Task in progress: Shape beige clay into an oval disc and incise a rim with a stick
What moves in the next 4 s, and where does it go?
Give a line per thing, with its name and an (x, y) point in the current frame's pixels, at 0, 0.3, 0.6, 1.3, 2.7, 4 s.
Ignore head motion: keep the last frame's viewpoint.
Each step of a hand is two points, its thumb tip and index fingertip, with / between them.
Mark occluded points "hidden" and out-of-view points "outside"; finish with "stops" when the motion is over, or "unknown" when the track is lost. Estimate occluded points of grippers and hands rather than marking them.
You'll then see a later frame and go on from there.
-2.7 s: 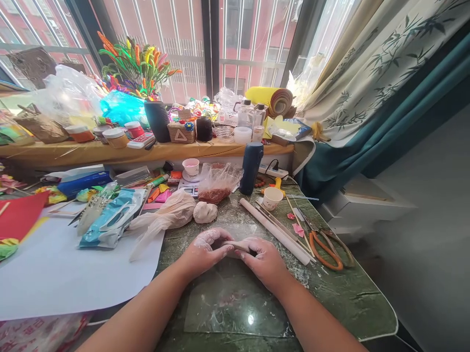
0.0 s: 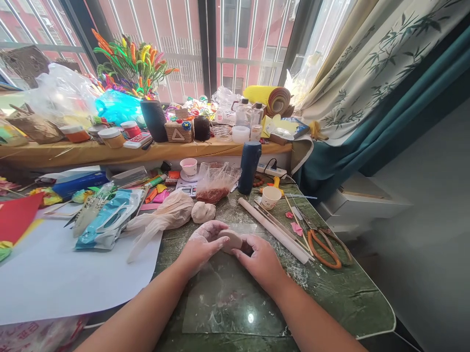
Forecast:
left hand: (231, 238)/(227, 229) (231, 237)/(228, 232) (231, 239)/(228, 233) (230, 246)/(228, 238) stops
right hand: (236, 251)/(235, 247) (236, 251)/(237, 252) (235, 251)/(239, 255) (236, 249)/(231, 246) (237, 250)/(230, 239) (239, 249)/(234, 243)

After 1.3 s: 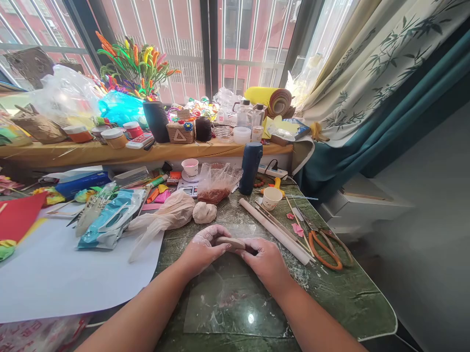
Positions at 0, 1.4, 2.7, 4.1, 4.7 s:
right hand: (237, 250)/(232, 247) (239, 251)/(231, 240) (240, 250)/(236, 244) (236, 253)/(236, 252) (232, 257)/(236, 258)

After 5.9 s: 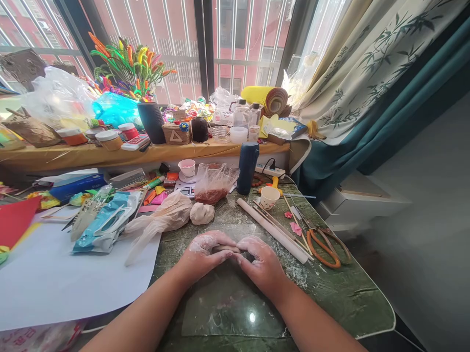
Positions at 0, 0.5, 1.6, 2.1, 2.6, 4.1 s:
right hand: (234, 255)/(235, 253) (233, 253)/(229, 257) (230, 259)/(228, 261) (233, 257)/(235, 260) (235, 256)/(237, 259) (235, 253)/(235, 253)

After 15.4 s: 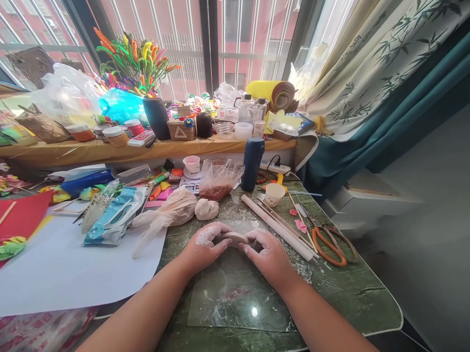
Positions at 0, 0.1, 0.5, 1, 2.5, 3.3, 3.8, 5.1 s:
right hand: (243, 244)/(243, 245) (243, 245)/(243, 247) (242, 243)/(239, 239) (240, 243)/(238, 230) (238, 246)/(238, 255) (241, 247)/(240, 249) stops

